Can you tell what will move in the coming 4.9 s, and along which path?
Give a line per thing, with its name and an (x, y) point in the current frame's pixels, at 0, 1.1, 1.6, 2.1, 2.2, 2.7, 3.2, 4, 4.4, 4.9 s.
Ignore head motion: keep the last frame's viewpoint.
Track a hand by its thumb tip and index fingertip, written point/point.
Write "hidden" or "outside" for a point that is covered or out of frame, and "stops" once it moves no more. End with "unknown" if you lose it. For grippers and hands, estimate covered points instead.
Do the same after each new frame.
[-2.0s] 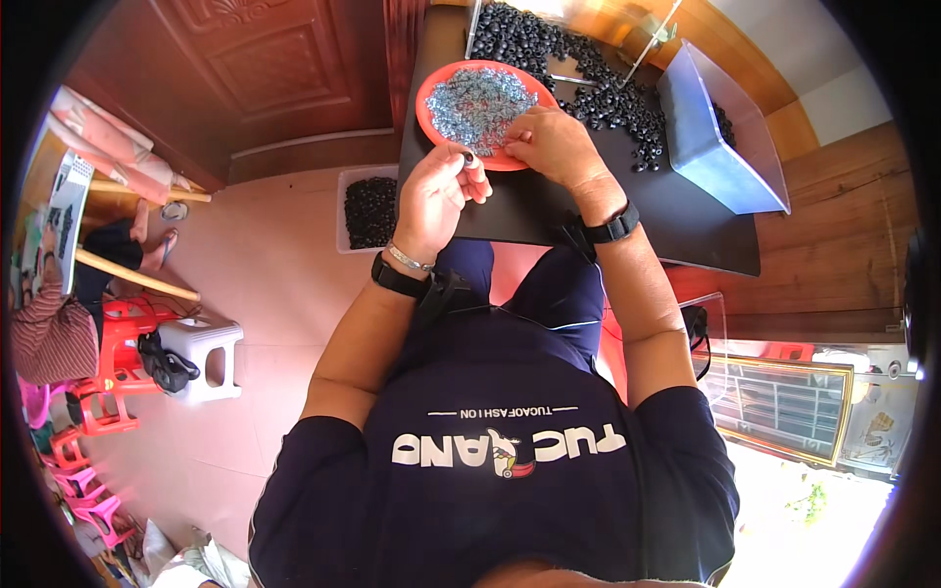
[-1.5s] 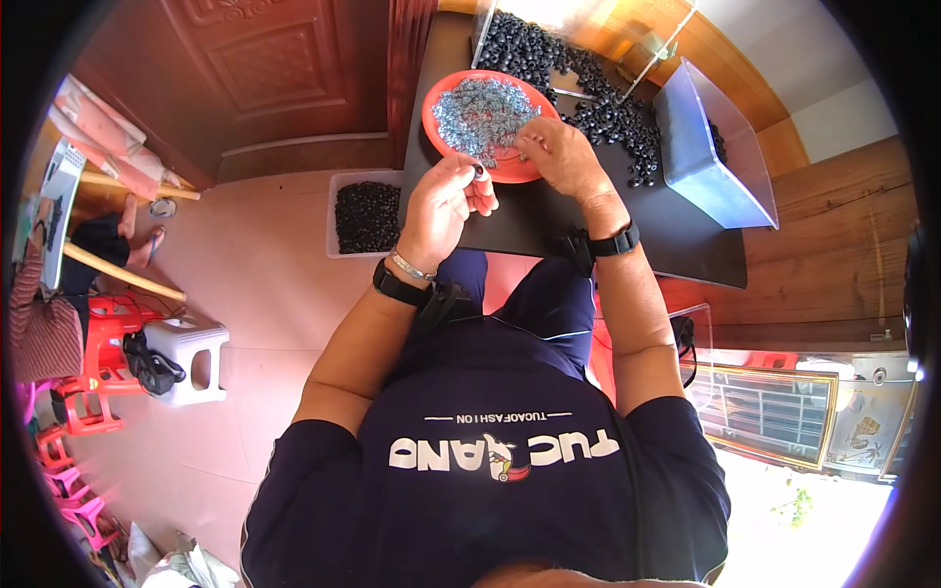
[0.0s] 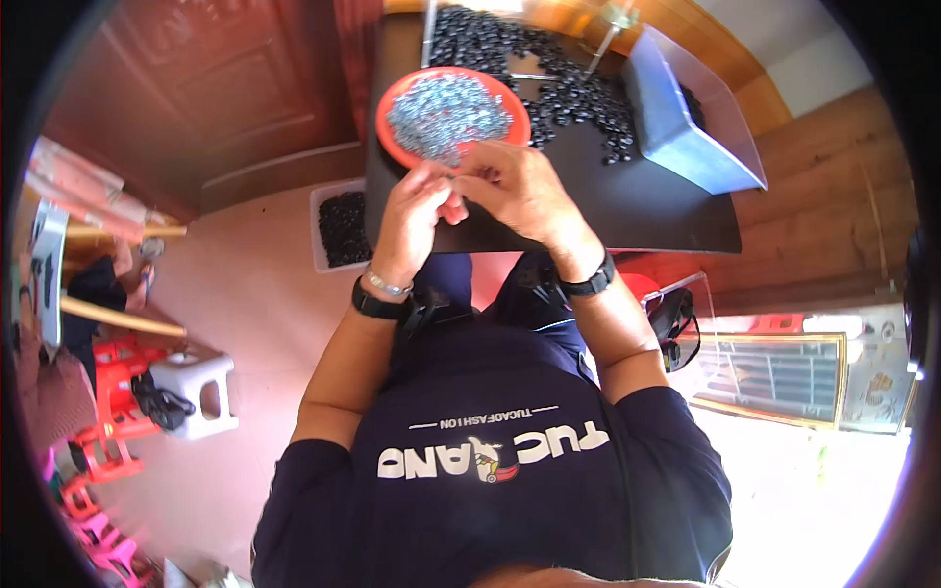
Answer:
small black plastic cap: hidden (426, 180) (420, 172) (424, 172) (423, 172) (420, 171) (424, 174) (449, 270) (475, 286) (484, 294)
small black plastic insert: hidden hidden hidden hidden hidden hidden (585, 146) (478, 275) (500, 285) (502, 298)
tiny silver-blue metal spring: hidden (427, 178) (420, 172) (424, 172) (423, 172) (420, 171) (425, 174) (450, 270) (476, 286) (485, 295)
left hand: (440, 180)/(454, 176) (414, 177)/(431, 180) (409, 170)/(426, 175) (413, 173)/(429, 177) (412, 172)/(428, 177) (410, 173)/(425, 176) (407, 175)/(426, 179) (432, 271)/(456, 273) (458, 284)/(478, 288) (468, 288)/(487, 298)
right hand: (463, 187)/(468, 178) (597, 139)/(597, 137) (596, 131)/(593, 131) (649, 191)/(650, 184) (645, 178)/(646, 169) (596, 147)/(595, 138) (592, 152)/(584, 142) (493, 279)/(484, 269) (512, 292)/(506, 277) (516, 303)/(507, 295)

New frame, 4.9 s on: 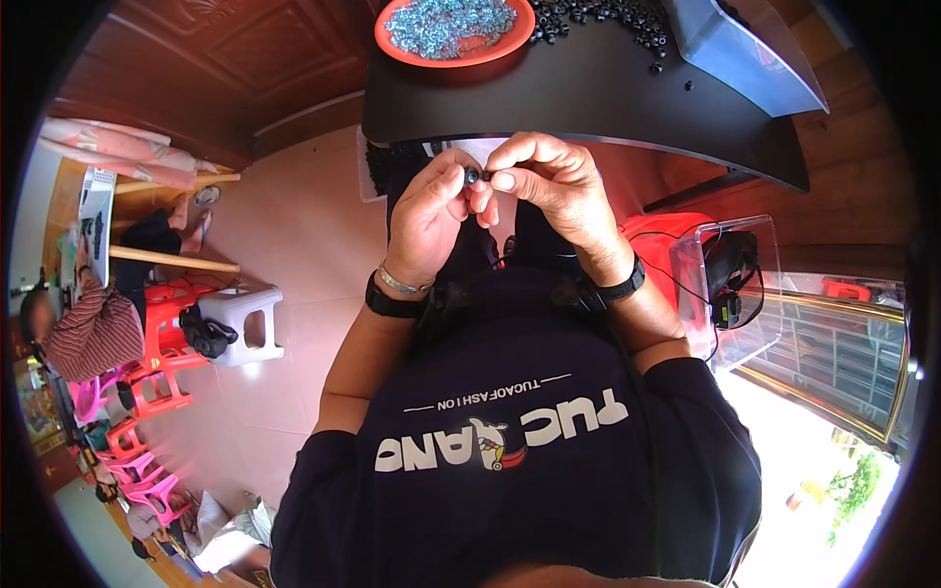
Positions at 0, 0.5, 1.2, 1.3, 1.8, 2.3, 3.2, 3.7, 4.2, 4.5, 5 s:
small black plastic cap: (472, 175) (477, 180) (479, 188) (477, 193) (478, 196) (485, 189) (476, 174) (490, 188) (484, 192) hidden hidden
small black plastic insert: (487, 175) (484, 183) (483, 190) (481, 194) (482, 198) (488, 190) (479, 175) (494, 190) (488, 193) hidden hidden
left hand: (449, 166)/(479, 183) (465, 170)/(484, 185) (459, 175)/(492, 189) (457, 177)/(493, 192) (454, 180)/(499, 195) (466, 176)/(497, 190) (459, 172)/(487, 180) (470, 181)/(490, 192) (464, 185)/(492, 184) (457, 174)/(478, 187) (463, 178)/(486, 195)
right hand: (504, 181)/(493, 172) (500, 185)/(491, 178) (483, 210)/(476, 179) (483, 213)/(476, 181) (484, 210)/(473, 189) (496, 204)/(478, 183) (483, 195)/(488, 166) (478, 209)/(491, 174) (477, 207)/(489, 180) (691, 35)/(703, 26) (715, 11)/(712, 2)

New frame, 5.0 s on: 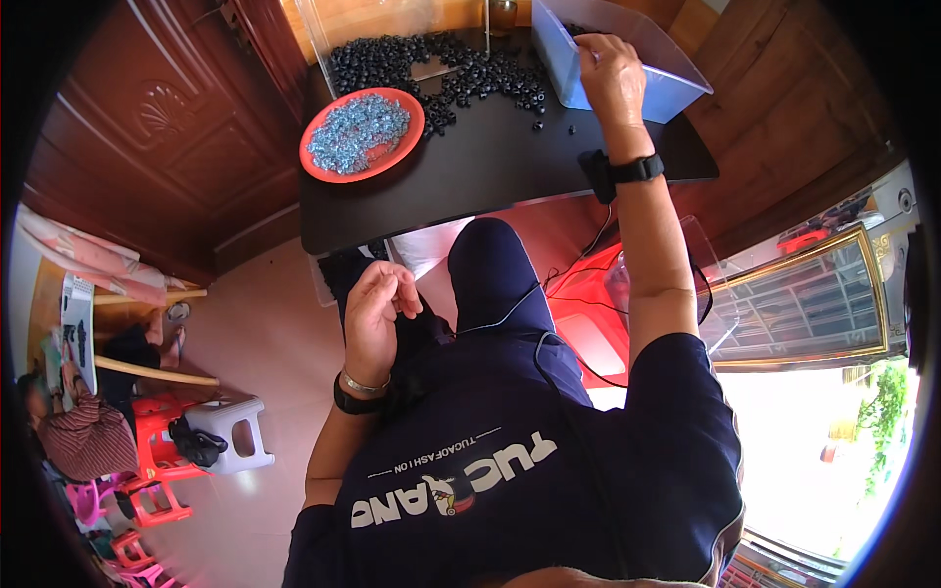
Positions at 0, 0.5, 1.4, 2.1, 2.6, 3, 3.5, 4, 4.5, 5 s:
small black plastic cap: (538, 126) (524, 130) (396, 262) (395, 269) (375, 272) (359, 278) (355, 271) (366, 266) (366, 271) (358, 262)
left hand: (387, 271)/(409, 282) (387, 269)/(407, 279) (377, 257)/(401, 256) (389, 272)/(402, 266) (367, 274)/(386, 272) (351, 281)/(368, 279) (346, 275)/(364, 274) (357, 269)/(372, 269) (357, 275)/(372, 275) (350, 265)/(368, 265)
right hand: (583, 49)/(579, 42) (523, 132)/(521, 127) (400, 275)/(392, 254) (405, 285)/(395, 261) (384, 193)/(377, 181) (386, 147)/(388, 143) (392, 130)/(389, 130) (390, 147)/(387, 142) (387, 143)/(391, 143) (392, 146)/(396, 152)

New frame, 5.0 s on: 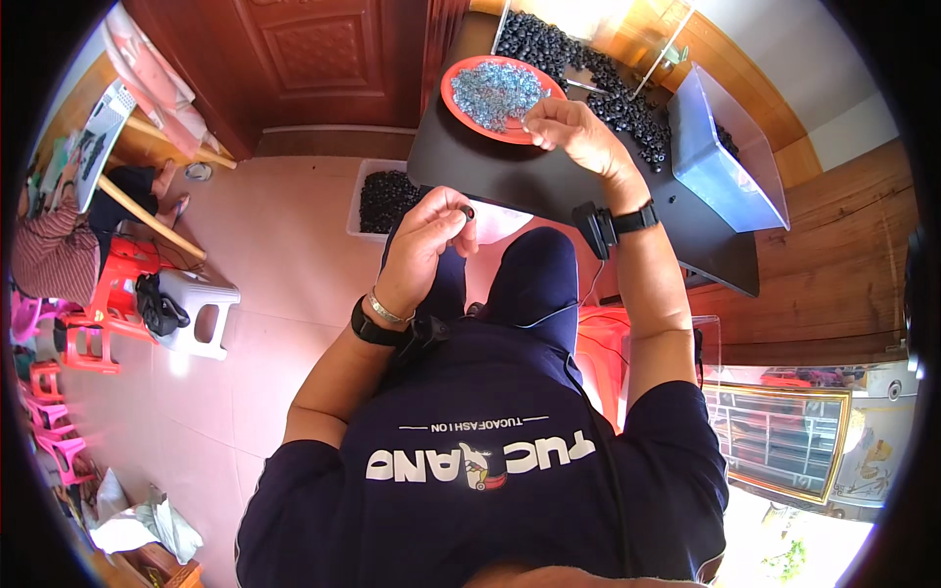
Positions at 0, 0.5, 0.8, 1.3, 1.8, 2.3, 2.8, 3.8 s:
small black plastic cap: (468, 212) (497, 178) (517, 158) (503, 156) (526, 156) (555, 170) (554, 163) (566, 178)
small black plastic insert: (670, 198) (670, 198) (670, 198) (670, 198) (670, 198) (670, 198) (666, 184) (587, 182)
tiny silver-blue metal spring: (525, 129) (508, 175) (528, 157) (505, 157) (527, 157) (556, 171) (555, 164) (566, 178)
left hand: (458, 210)/(471, 219) (492, 178)/(501, 182) (512, 156)/(520, 163) (492, 153)/(510, 162) (513, 148)/(528, 159) (548, 165)/(557, 174) (548, 158)/(557, 167) (557, 168)/(563, 180)
right hand: (533, 127)/(531, 133) (529, 178)/(520, 176) (551, 167)/(544, 164) (521, 155)/(530, 163) (667, 208)/(671, 207) (674, 201)/(677, 202) (664, 191)/(660, 187) (589, 188)/(582, 179)

